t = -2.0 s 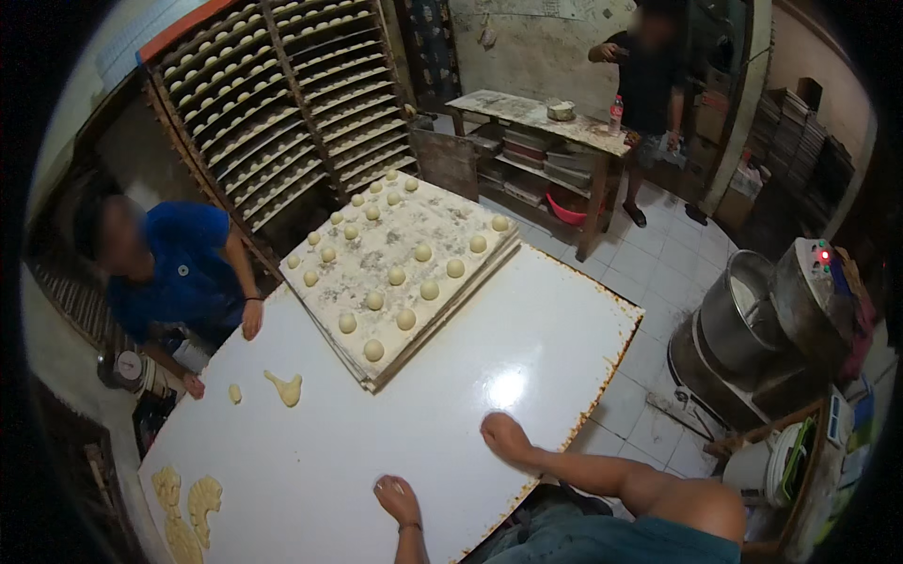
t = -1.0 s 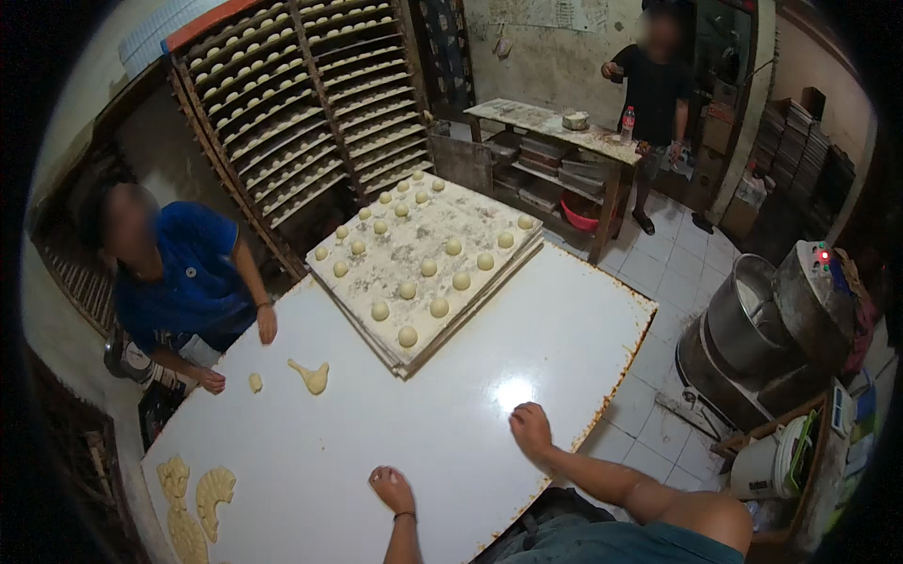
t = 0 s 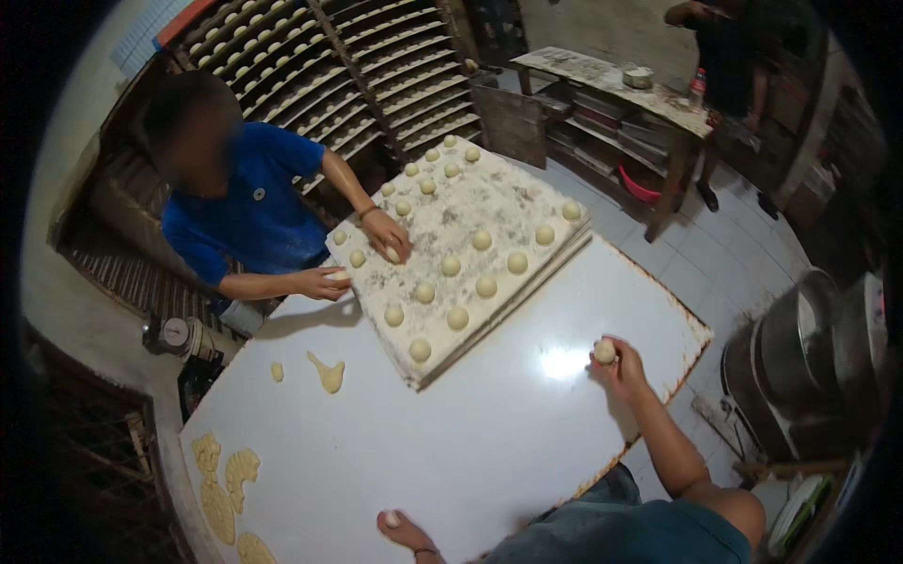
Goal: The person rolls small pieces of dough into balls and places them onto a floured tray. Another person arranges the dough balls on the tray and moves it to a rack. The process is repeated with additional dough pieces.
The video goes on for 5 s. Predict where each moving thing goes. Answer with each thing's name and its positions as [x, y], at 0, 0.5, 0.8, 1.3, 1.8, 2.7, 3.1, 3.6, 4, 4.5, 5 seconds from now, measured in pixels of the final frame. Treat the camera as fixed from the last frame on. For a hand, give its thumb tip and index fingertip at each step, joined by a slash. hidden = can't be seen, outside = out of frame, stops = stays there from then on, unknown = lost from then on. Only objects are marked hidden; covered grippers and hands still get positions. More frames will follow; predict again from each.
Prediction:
dough ball: [604, 351] [561, 244] [535, 189] stops
dough ball: [391, 519] [458, 311] [473, 278] [498, 224] stops
dough piece: hidden hidden hidden hidden [241, 471] [317, 520] [353, 541] [276, 558] outside [427, 560] [398, 542]
dough piece: hidden hidden hidden hidden hidden hidden hidden [405, 436] [369, 431] stops
left hand: [394, 513]/[384, 514] [462, 314]/[451, 303] [515, 230]/[507, 213] [540, 442]/[522, 425] [324, 505]/[312, 499] [374, 527]/[361, 523] [387, 532]/[374, 536] [291, 550]/[261, 519] [377, 558]/[367, 516] [441, 536]/[438, 520] [386, 516]/[383, 507]
right hand: [614, 337]/[601, 337] [539, 214]/[533, 196] [591, 219]/[588, 208] [572, 359]/[568, 359] [427, 439]/[430, 439] [430, 495]/[432, 490] [372, 508]/[378, 512] [407, 424]/[408, 408] [383, 521]/[381, 515] [441, 531]/[445, 516] [505, 507]/[508, 487]

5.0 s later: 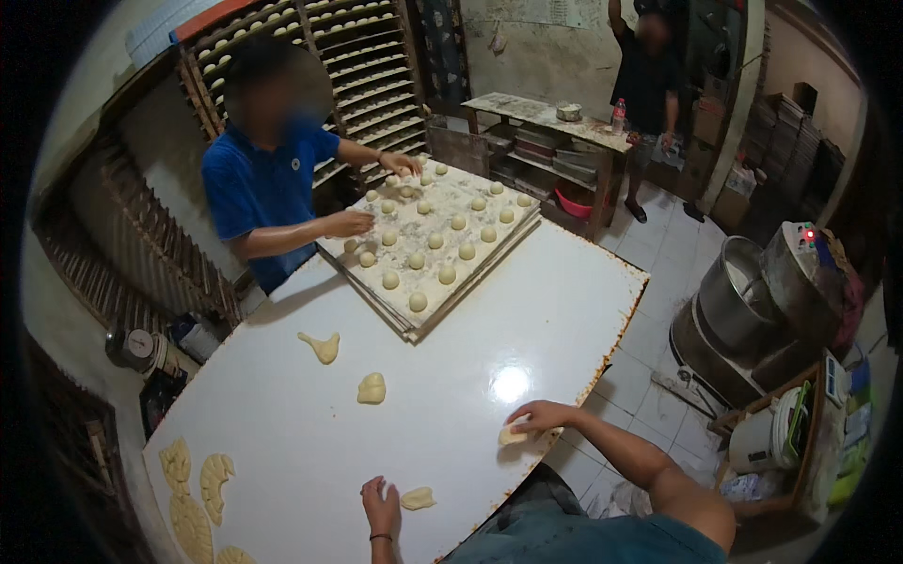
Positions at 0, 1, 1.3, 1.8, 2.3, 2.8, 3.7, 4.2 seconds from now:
dough piece: [416, 498] hidden hidden hidden hidden hidden [385, 299] hidden
dough ball: [512, 436] hidden hidden hidden hidden hidden [465, 172] [467, 176]
left hand: [392, 488]/[387, 479] [427, 479]/[424, 480] [413, 457]/[411, 458] [390, 476]/[390, 478] [379, 447]/[380, 448] [394, 474]/[393, 474] [390, 293]/[376, 294] [450, 192]/[439, 187]
right hand: [516, 434]/[512, 420] [506, 441]/[505, 437] [501, 423]/[502, 422] [525, 434]/[525, 430] [506, 409]/[507, 405] [504, 463]/[502, 455] [463, 180]/[461, 166] [559, 201]/[555, 201]

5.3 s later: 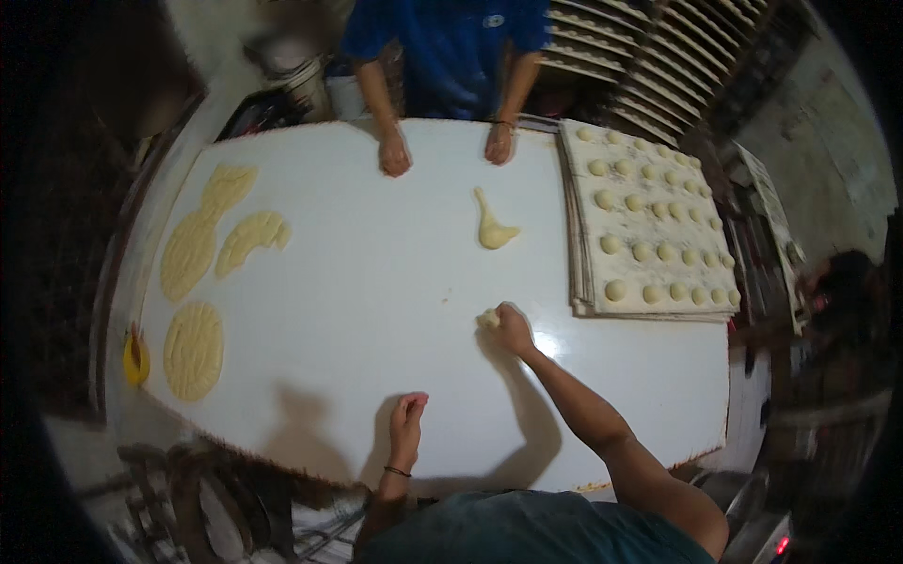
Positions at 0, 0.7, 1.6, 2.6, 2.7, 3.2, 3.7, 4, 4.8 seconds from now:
dough piece: [488, 320] [556, 460] hidden hidden hidden hidden hidden hidden hidden
left hand: [421, 399]/[425, 396] [452, 400]/[450, 390] [462, 382]/[455, 382] [414, 345]/[414, 349] [440, 367]/[437, 369] [401, 380]/[398, 383] [396, 351]/[396, 354] [381, 366]/[379, 366] [362, 367]/[362, 363]
right hand: [483, 321]/[497, 317] [588, 447]/[595, 446] [558, 432]/[563, 431] [576, 446]/[580, 446] [562, 438]/[564, 440] [543, 460]/[546, 460] [569, 446]/[570, 446] [551, 459]/[553, 458] [563, 446]/[567, 446]

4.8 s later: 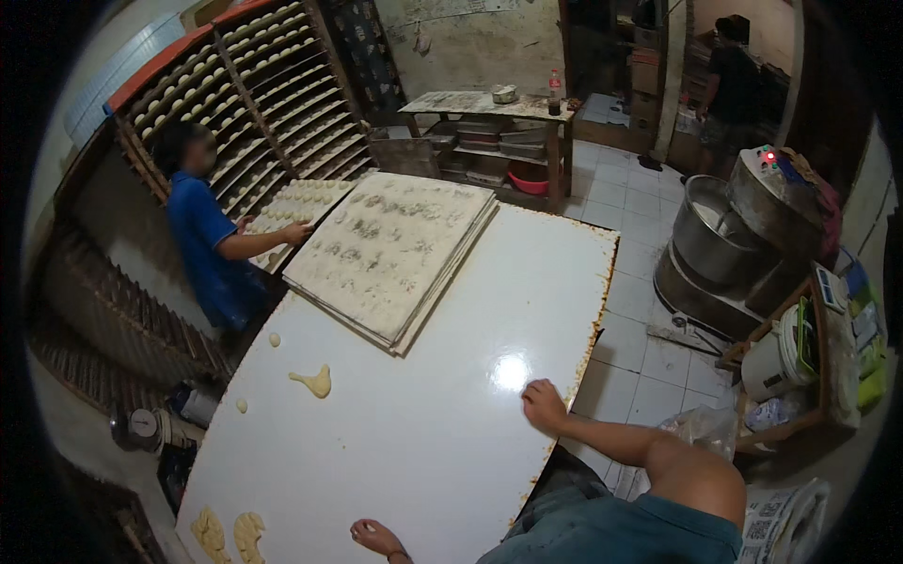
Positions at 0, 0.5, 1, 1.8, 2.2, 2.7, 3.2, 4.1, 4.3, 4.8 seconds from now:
dough piece: hidden hidden hidden hidden [515, 408] [413, 281] stops
dough ball: hidden hidden hidden hidden hidden [383, 540] [390, 321] stops
left hand: [378, 526]/[376, 524] [394, 529]/[388, 528] [383, 537]/[380, 539] [371, 552]/[373, 553] [371, 558]/[371, 559] [378, 544]/[371, 548] [403, 334]/[386, 321] [318, 539]/[308, 541] [268, 537]/[255, 532] [269, 505]/[270, 504]
right hand: [524, 406]/[525, 403] [505, 432]/[506, 429] [515, 429]/[514, 426] [501, 424]/[499, 417] [511, 396]/[508, 400] [414, 296]/[407, 275] [470, 309]/[465, 299] [430, 409]/[428, 407] [431, 431]/[431, 429] [427, 421]/[428, 420]

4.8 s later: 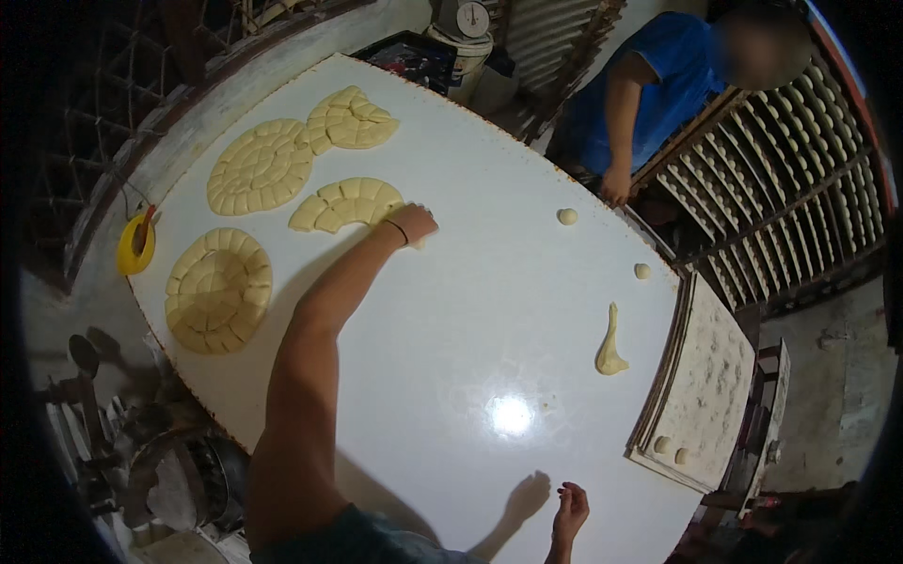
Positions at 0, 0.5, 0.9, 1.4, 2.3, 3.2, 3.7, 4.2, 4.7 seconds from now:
dough piece: [419, 237] [552, 475] [556, 536] [524, 526] hidden hidden hidden hidden hidden
dough ball: hidden hidden [569, 539] [591, 560] hidden hidden hidden hidden hidden
left hand: [423, 232]/[424, 232] [538, 474]/[538, 459] [551, 527]/[549, 512] [508, 503]/[510, 490] [530, 484]/[524, 484] [499, 472]/[499, 472] [506, 460]/[504, 460] [492, 488]/[492, 487] [477, 456]/[475, 454]
right hand: [567, 489]/[566, 485] [553, 485]/[549, 467] [555, 536]/[568, 524] [602, 558]/[605, 552] [598, 534]/[597, 534] [583, 550]/[586, 549] [595, 536]/[596, 537] [571, 545]/[575, 544] [582, 547]/[585, 548]

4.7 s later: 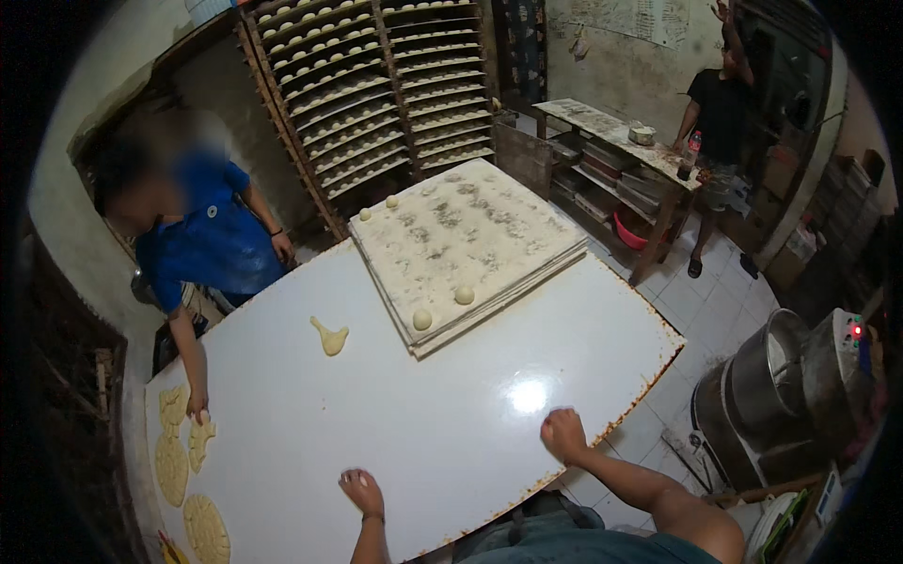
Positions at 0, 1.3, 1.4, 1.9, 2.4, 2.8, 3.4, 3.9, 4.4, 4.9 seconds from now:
dough piece: hidden [372, 490] [359, 497] [489, 278] [493, 279] [491, 283] [493, 280] [492, 280] [493, 279] [499, 273]
dough ball: hidden [557, 364] [559, 319] [526, 258] stops
left hand: [369, 474]/[368, 475] [373, 483]/[364, 481] [365, 484]/[355, 484] [496, 287]/[487, 274] [487, 290]/[484, 283] [489, 295]/[484, 284] [431, 332]/[424, 320] [447, 319]/[435, 303] [503, 288]/[499, 274] [476, 370]/[470, 363]
right hand: [542, 429]/[544, 427] [561, 358]/[554, 357] [558, 322]/[552, 315] [528, 274]/[528, 254] [506, 285]/[502, 276] [498, 282]/[497, 278] [464, 309]/[457, 300] [489, 287]/[487, 274] [527, 270]/[522, 256] [542, 319]/[539, 319]

